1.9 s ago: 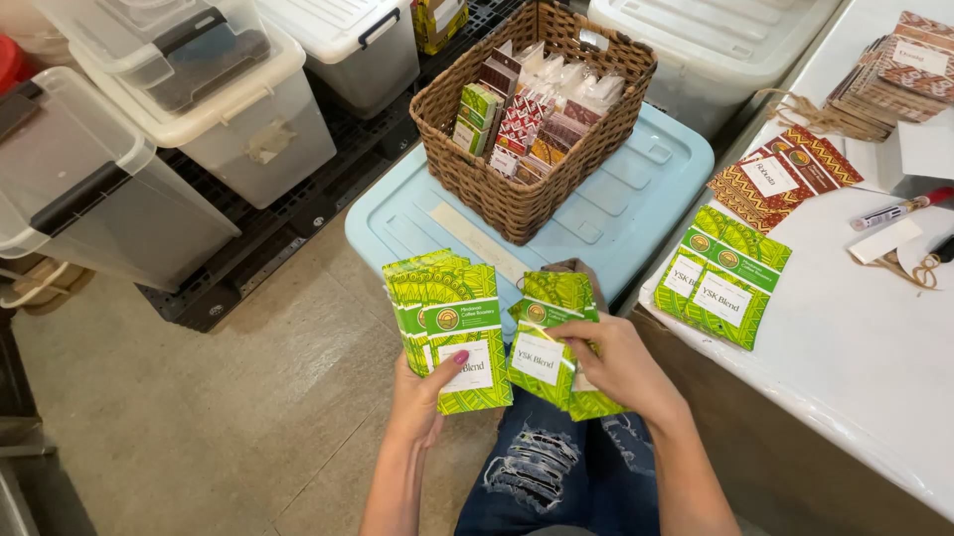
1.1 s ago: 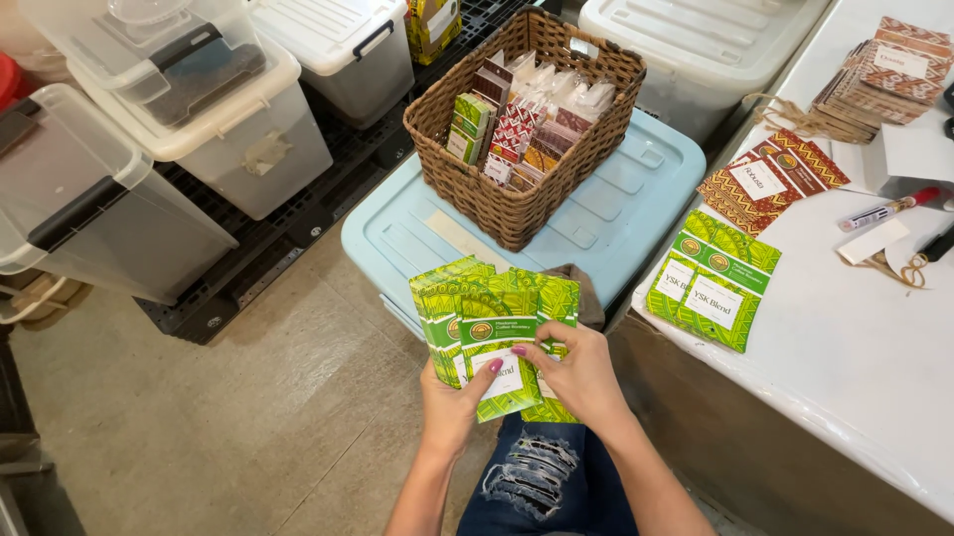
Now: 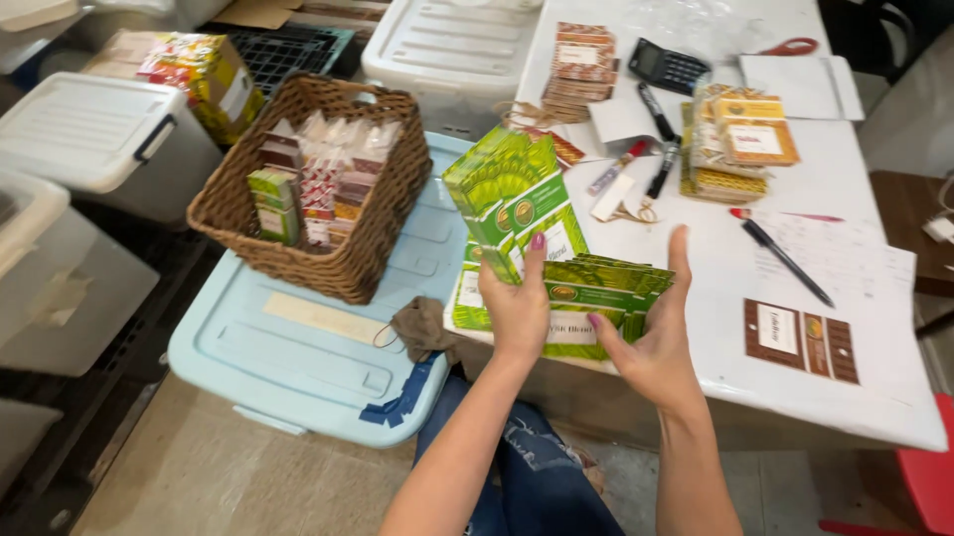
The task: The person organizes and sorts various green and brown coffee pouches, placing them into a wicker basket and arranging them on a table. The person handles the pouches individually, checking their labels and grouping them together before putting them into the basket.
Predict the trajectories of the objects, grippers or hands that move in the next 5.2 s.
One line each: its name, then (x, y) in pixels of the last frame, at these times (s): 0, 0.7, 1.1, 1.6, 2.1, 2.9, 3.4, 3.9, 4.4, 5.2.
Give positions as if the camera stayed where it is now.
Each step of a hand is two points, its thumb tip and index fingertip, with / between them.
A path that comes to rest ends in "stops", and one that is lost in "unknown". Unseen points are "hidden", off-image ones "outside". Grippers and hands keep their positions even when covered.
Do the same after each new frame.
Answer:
large stack of green coffee pouches: (514, 208) (571, 207) (581, 217) (551, 206) (366, 281) (321, 412) (341, 419) (327, 418) (307, 416) (313, 417)
small batch of green coffee pouches: (599, 304) (640, 297) (640, 305) (635, 294) (546, 278) (547, 287) stops
left hand: (537, 239)/(520, 219) (595, 211)/(555, 212) (599, 236)/(574, 225) (574, 217)/(550, 214) (390, 293)/(366, 280) (332, 422)/(323, 412) (358, 431)/(347, 420) (345, 434)/(337, 418) (323, 430)/(313, 417) (330, 441)/(320, 419)
right hand: (592, 320)/(629, 260) (633, 294)/(763, 281) (637, 302)/(681, 278) (647, 296)/(700, 247) (551, 285)/(553, 244) (433, 340)/(436, 331) (379, 379)/(383, 389) (383, 373)/(370, 359) (386, 371)/(395, 312) (399, 370)/(393, 365)

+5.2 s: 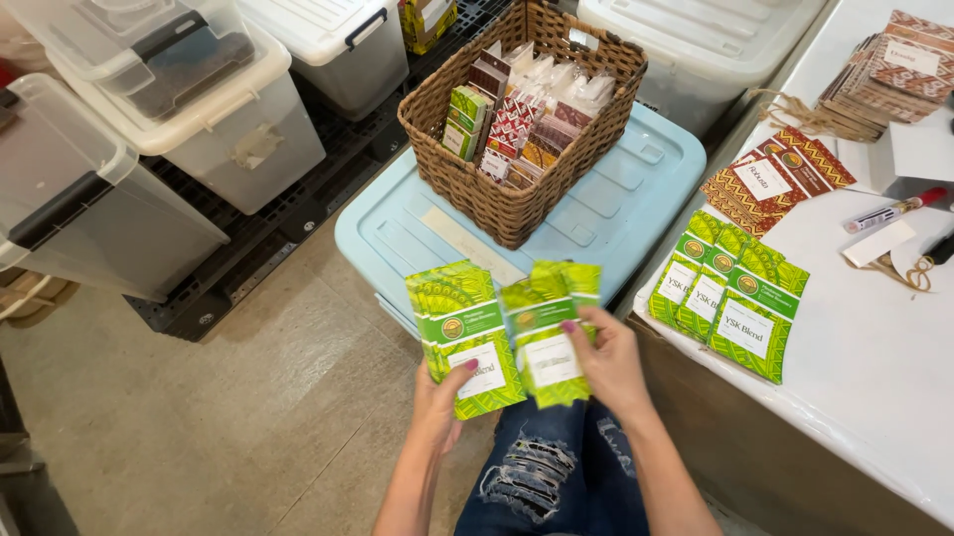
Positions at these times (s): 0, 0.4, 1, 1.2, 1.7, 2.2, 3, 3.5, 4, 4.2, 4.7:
large stack of green coffee pouches: (465, 337) (481, 345) (479, 339) (455, 338) (467, 342) (466, 343) (442, 342) (443, 342) (459, 343) (466, 347) (437, 339)
small batch of green coffee pouches: (555, 332) (548, 341) (558, 339) (525, 347) (547, 354) (540, 349) (568, 328) (517, 358) (538, 353) (542, 357) (563, 327)
left hand: (477, 365)/(467, 340) (503, 372)/(491, 343) (489, 367)/(478, 344) (488, 363)/(480, 340) (494, 371)/(482, 344) (486, 375)/(472, 348) (445, 368)/(438, 343) (476, 374)/(467, 348) (477, 375)/(462, 345) (485, 373)/(474, 348) (447, 364)/(439, 338)
right hand: (563, 328)/(555, 321) (517, 344)/(535, 351) (540, 333)/(532, 324) (529, 339)/(536, 352) (517, 347)/(529, 354) (551, 344)/(521, 331) (580, 321)/(570, 317) (518, 345)/(531, 362) (537, 335)/(516, 326) (507, 346)/(522, 356) (575, 326)/(578, 287)

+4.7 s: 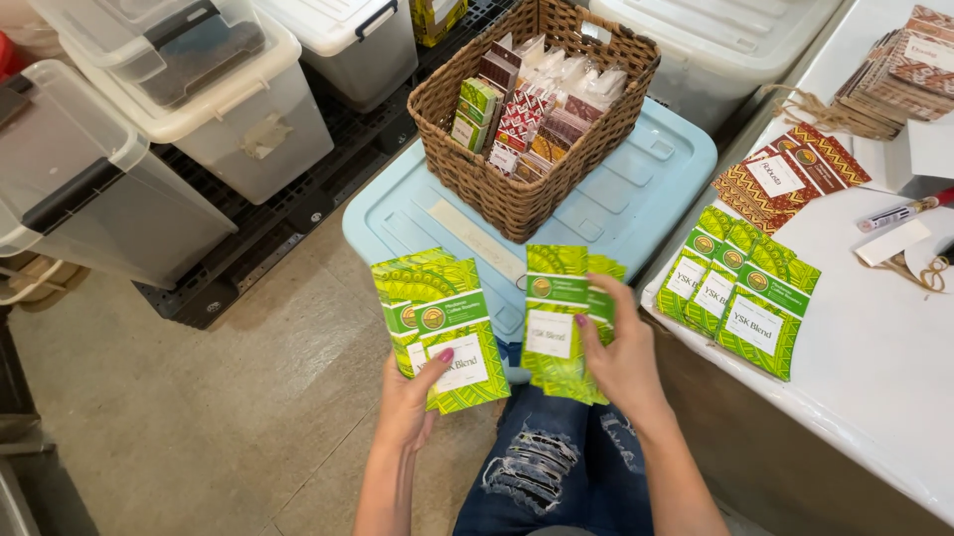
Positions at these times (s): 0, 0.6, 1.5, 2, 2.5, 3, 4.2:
large stack of green coffee pouches: (443, 331) (476, 327) (892, 257) (874, 266) (656, 220) (499, 304) (496, 333)
small batch of green coffee pouches: (569, 322) (557, 345) (918, 407) (917, 400) (807, 317) stops
left hand: (452, 356)/(445, 330) (510, 365)/(501, 330) (932, 298)/(913, 278) (936, 308)/(888, 285) (701, 249)/(671, 218) (499, 324)/(512, 300) (499, 357)/(494, 338)
right hand: (581, 321)/(586, 282) (562, 341)/(576, 349) (915, 391)/outside (905, 398)/outside (828, 314)/(927, 253) (619, 301)/(625, 290) (525, 321)/(530, 332)

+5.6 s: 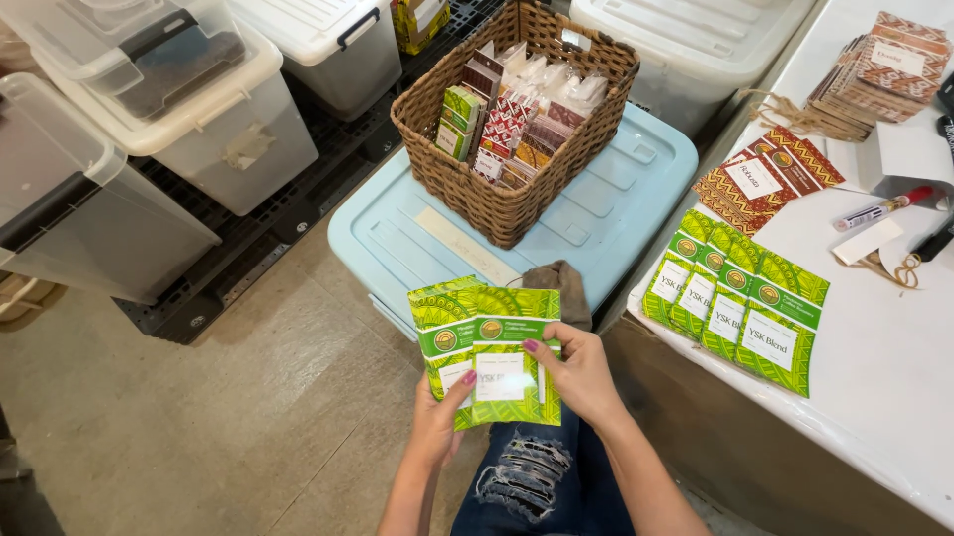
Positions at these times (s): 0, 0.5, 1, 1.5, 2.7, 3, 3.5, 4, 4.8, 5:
large stack of green coffee pouches: (446, 345) (473, 354) (444, 348) (460, 349) (458, 337) (437, 334) (457, 338) (452, 339) (449, 342) (459, 340)
small batch of green coffee pouches: (517, 356) (537, 361) (521, 356) (538, 359) (539, 367) (541, 336) (531, 363) (541, 347) (540, 355) (533, 372)
left hand: (475, 379)/(468, 353) (494, 383)/(481, 356) (467, 377)/(457, 357) (477, 378)/(465, 355) (470, 362)/(462, 337) (441, 361)/(437, 340) (465, 362)/(460, 335) (458, 363)/(447, 340) (463, 370)/(449, 345) (476, 370)/(460, 345)
right hand: (525, 343)/(535, 356) (502, 360)/(513, 342) (530, 341)/(518, 338) (523, 343)/(512, 331) (504, 339)/(515, 351) (552, 325)/(542, 308) (495, 344)/(510, 353) (545, 341)/(512, 315) (539, 338)/(556, 274) (527, 342)/(514, 337)

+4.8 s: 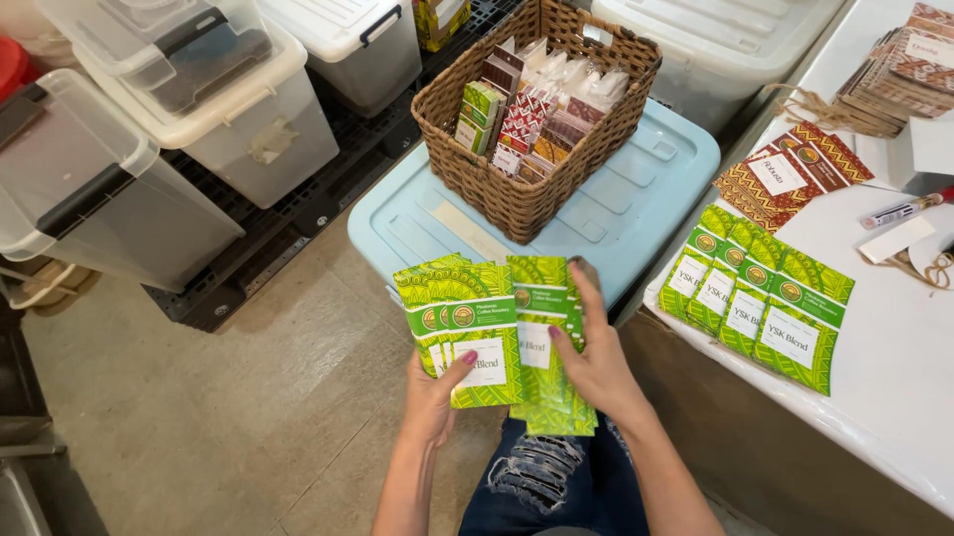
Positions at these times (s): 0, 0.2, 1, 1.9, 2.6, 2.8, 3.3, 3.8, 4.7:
large stack of green coffee pouches: (462, 331) (471, 329) (464, 334) (463, 333) (472, 320) (472, 299) (888, 202) (920, 265) (647, 252)
small batch of green coffee pouches: (552, 344) (544, 362) (559, 345) (560, 341) (559, 347) (641, 345) outside (952, 404) (818, 332)
left hand: (475, 358)/(462, 334) (488, 358)/(473, 334) (473, 355)/(457, 329) (487, 365)/(470, 337) (496, 351)/(491, 330) (491, 319)/(477, 295) (902, 235)/(877, 212) outside/(886, 266) (666, 266)/(646, 241)
right hand: (551, 328)/(569, 265) (539, 333)/(526, 327) (561, 331)/(539, 311) (573, 334)/(539, 321) (561, 335)/(577, 353) (655, 337)/(685, 353) outside (948, 386)/outside (823, 321)/(857, 288)

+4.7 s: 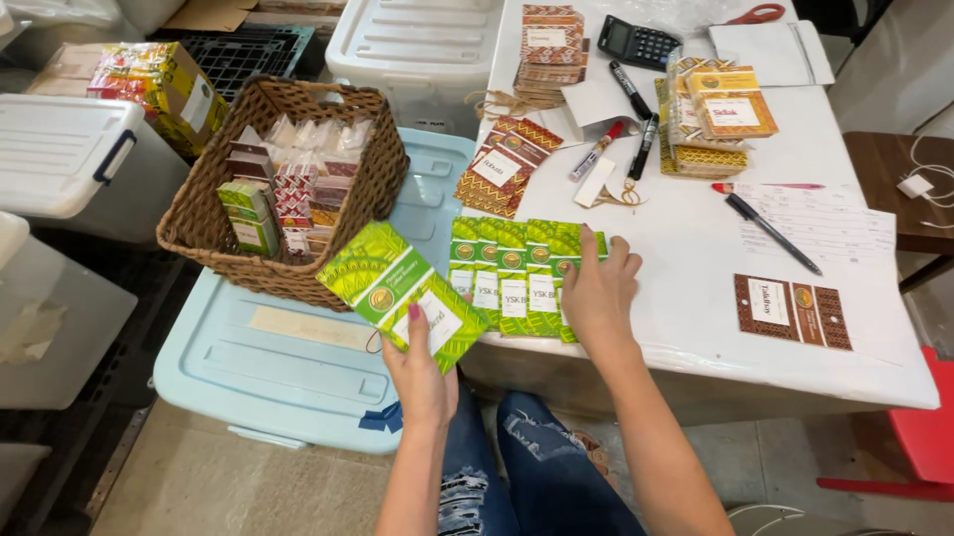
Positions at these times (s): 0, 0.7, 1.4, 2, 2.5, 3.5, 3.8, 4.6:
large stack of green coffee pouches: (402, 295) (374, 391) (304, 459) (329, 444) (301, 453) (296, 455) (322, 448) (315, 448)
small batch of green coffee pouches: hidden hidden hidden hidden (385, 405) (386, 403) (391, 423) (387, 423)
left hand: (417, 302)/(403, 282) (394, 409)/(378, 391) (305, 474)/(295, 460) (336, 461)/(320, 446) (314, 465)/(298, 450) (315, 467)/(290, 454) (345, 461)/(322, 445) (331, 460)/(310, 446)
right hand: (577, 272)/(586, 234) (402, 374)/(409, 377) (426, 348)/(420, 350) (357, 399)/(364, 408) (374, 393)/(367, 383) (381, 390)/(379, 389) (358, 415)/(351, 410) (346, 421)/(365, 424)

